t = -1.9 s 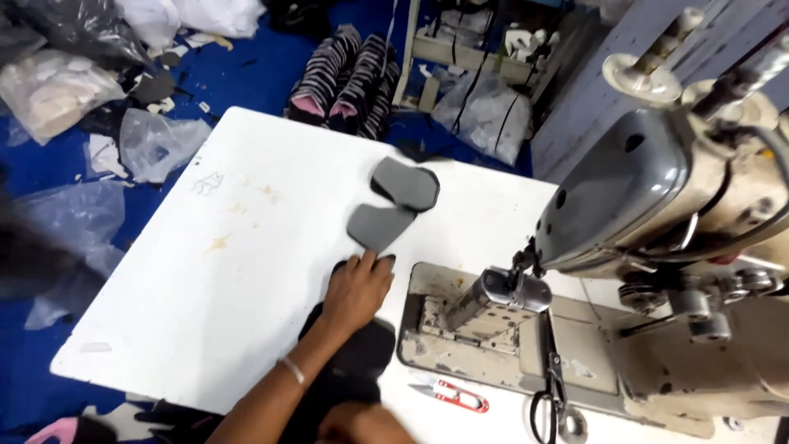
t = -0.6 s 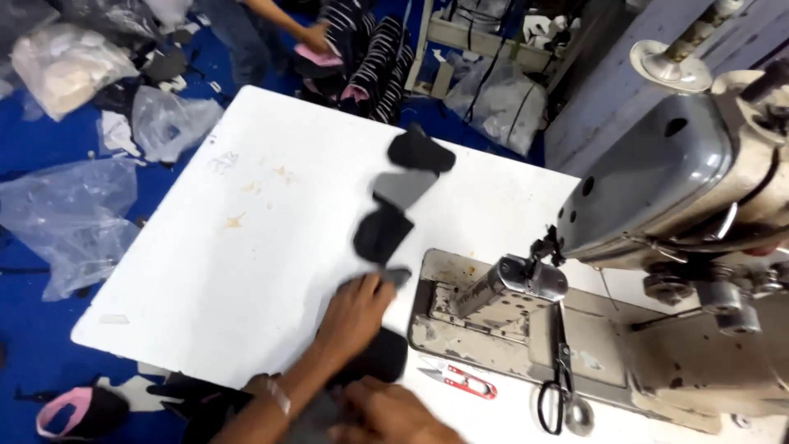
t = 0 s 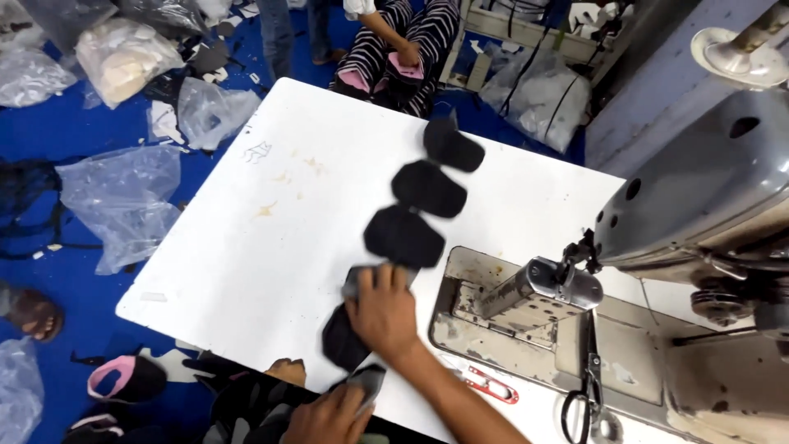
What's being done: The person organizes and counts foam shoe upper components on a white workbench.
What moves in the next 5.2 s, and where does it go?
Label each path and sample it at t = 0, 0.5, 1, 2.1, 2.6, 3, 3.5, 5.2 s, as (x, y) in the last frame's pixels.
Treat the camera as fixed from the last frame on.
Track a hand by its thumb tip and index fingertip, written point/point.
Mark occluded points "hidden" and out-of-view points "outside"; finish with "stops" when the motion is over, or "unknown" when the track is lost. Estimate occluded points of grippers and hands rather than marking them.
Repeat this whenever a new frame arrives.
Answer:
chain of stitched black and grey foam shoe pieces: (397, 253) (418, 248) (410, 250) (405, 247) (412, 242) (407, 240) (376, 274) (394, 258)
left hand: (369, 404)/(359, 388) (427, 270)/(418, 240) (378, 390)/(376, 378) (369, 390)/(375, 367) (408, 317)/(399, 282) (392, 314)/(400, 297) (370, 382)/(361, 375) unknown
right hand: (344, 298)/(367, 277) (336, 387)/(354, 356) (372, 265)/(411, 222) (366, 268)/(405, 223) (344, 358)/(348, 344) (365, 391)/(374, 373) (378, 227)/(404, 206) (344, 303)/(367, 290)

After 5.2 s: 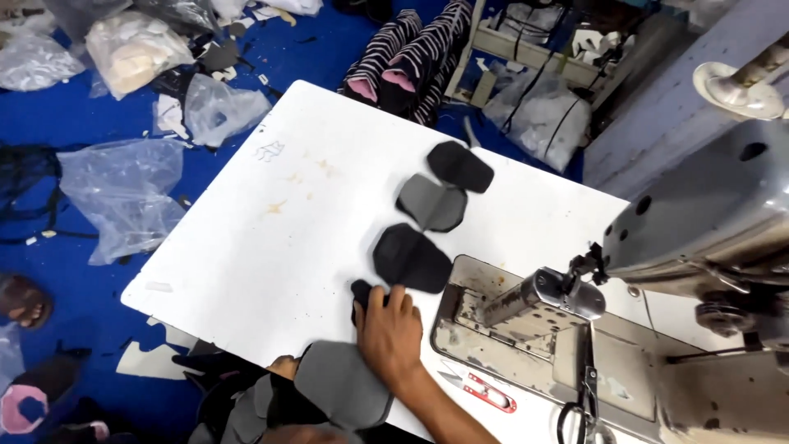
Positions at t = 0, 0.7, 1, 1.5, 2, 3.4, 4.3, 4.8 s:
chain of stitched black and grey foam shoe pieces: (404, 265) (424, 267) (428, 256) (414, 279) (436, 255) (412, 263) (414, 256) (399, 261)
right hand: (354, 307)/(377, 296) (389, 404)/(390, 372) (397, 278)/(427, 245) (363, 353)/(366, 337) (375, 415)/(378, 404) (392, 424)/(403, 401) (342, 396)/(348, 372) (368, 306)/(399, 272)

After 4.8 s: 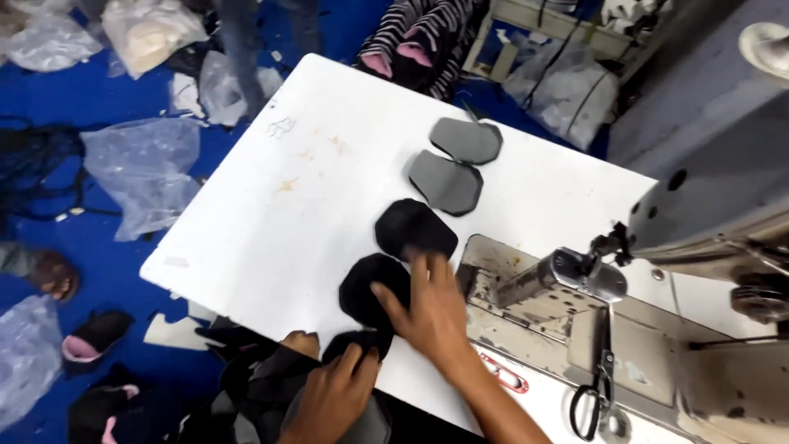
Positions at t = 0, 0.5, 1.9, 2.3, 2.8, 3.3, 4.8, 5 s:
chain of stitched black and grey foam shoe pieces: (407, 247) (412, 266) (414, 246) (418, 233) (461, 244) (446, 238) (413, 244) (422, 241)
left hand: (367, 371)/(370, 352) (394, 319)/(379, 305) (390, 349)/(373, 362) (390, 354)/(374, 361) (364, 378)/(355, 363) (420, 302)/(415, 291) (378, 389)/(368, 379) (363, 397)/(351, 382)
right hand: (374, 293)/(407, 258) (356, 344)/(365, 331) (451, 243)/(460, 239) (375, 245)/(424, 210) (374, 349)/(379, 333) (403, 405)/(417, 380) (389, 255)/(436, 210) (382, 281)/(403, 255)

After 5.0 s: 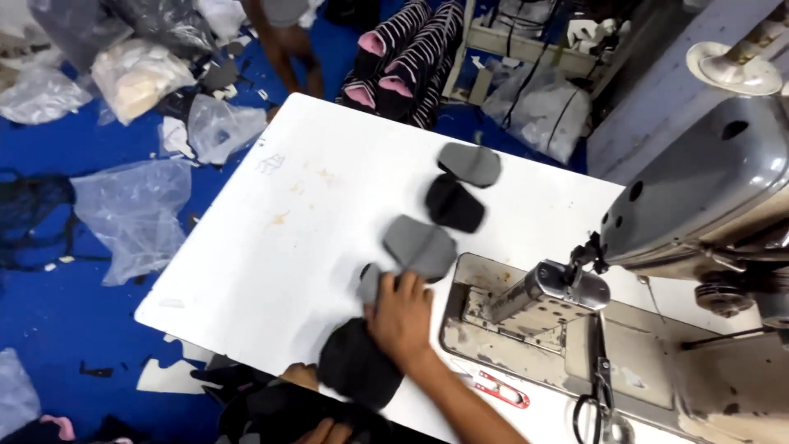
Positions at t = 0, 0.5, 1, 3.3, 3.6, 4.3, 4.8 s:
chain of stitched black and grey foam shoe pieces: (409, 259) (421, 269) (403, 262) (392, 266) (379, 275) (397, 276) (391, 267)
left hand: (358, 418)/(346, 404) (441, 275)/(427, 249) (355, 395)/(342, 392) (357, 402)/(364, 377) (320, 440)/(325, 418) (366, 376)/(368, 356) (352, 404)/(339, 394)
right hand: (372, 300)/(392, 273) (332, 389)/(342, 361) (379, 294)/(427, 247) (357, 374)/(379, 338) (317, 347)/(343, 319) (369, 373)/(378, 344) (338, 363)/(349, 339)

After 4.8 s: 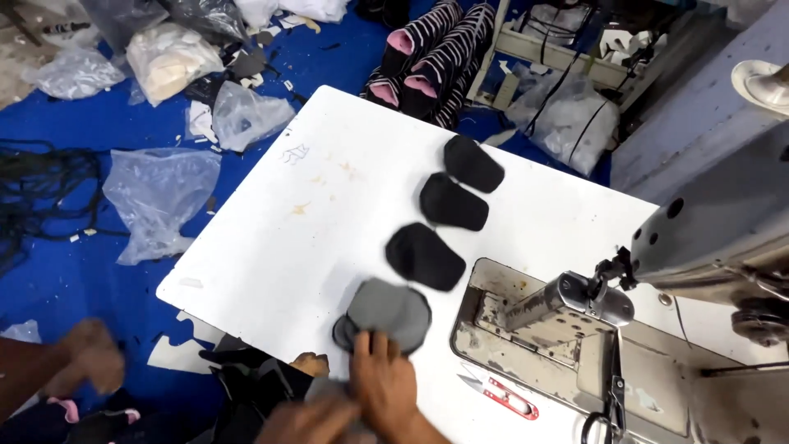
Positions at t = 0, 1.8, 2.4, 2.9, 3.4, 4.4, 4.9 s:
chain of stitched black and grey foam shoe pieces: (413, 271) (424, 274) (409, 260) (447, 277) (432, 261) (435, 244) (433, 250)
left hand: (368, 411)/(355, 399) (408, 358)/(408, 335) (379, 417)/(372, 393) (409, 362)/(400, 337) (407, 313)/(420, 293) (450, 265)/(449, 246) (383, 386)/(392, 367)

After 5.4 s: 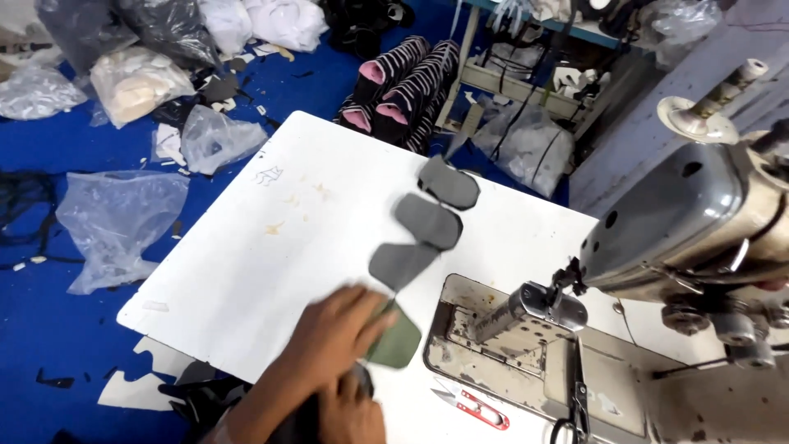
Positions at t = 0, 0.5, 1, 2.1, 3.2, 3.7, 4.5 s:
chain of stitched black and grey foam shoe pieces: (397, 271) (378, 264) (376, 276) (401, 292) (404, 270) (398, 268) (410, 263)
left hand: (391, 322)/(382, 303) (363, 381)/(358, 366) (329, 442)/(326, 422) (436, 225)/(423, 195) (436, 275)/(425, 263) (381, 387)/(370, 375) (424, 296)/(414, 260)

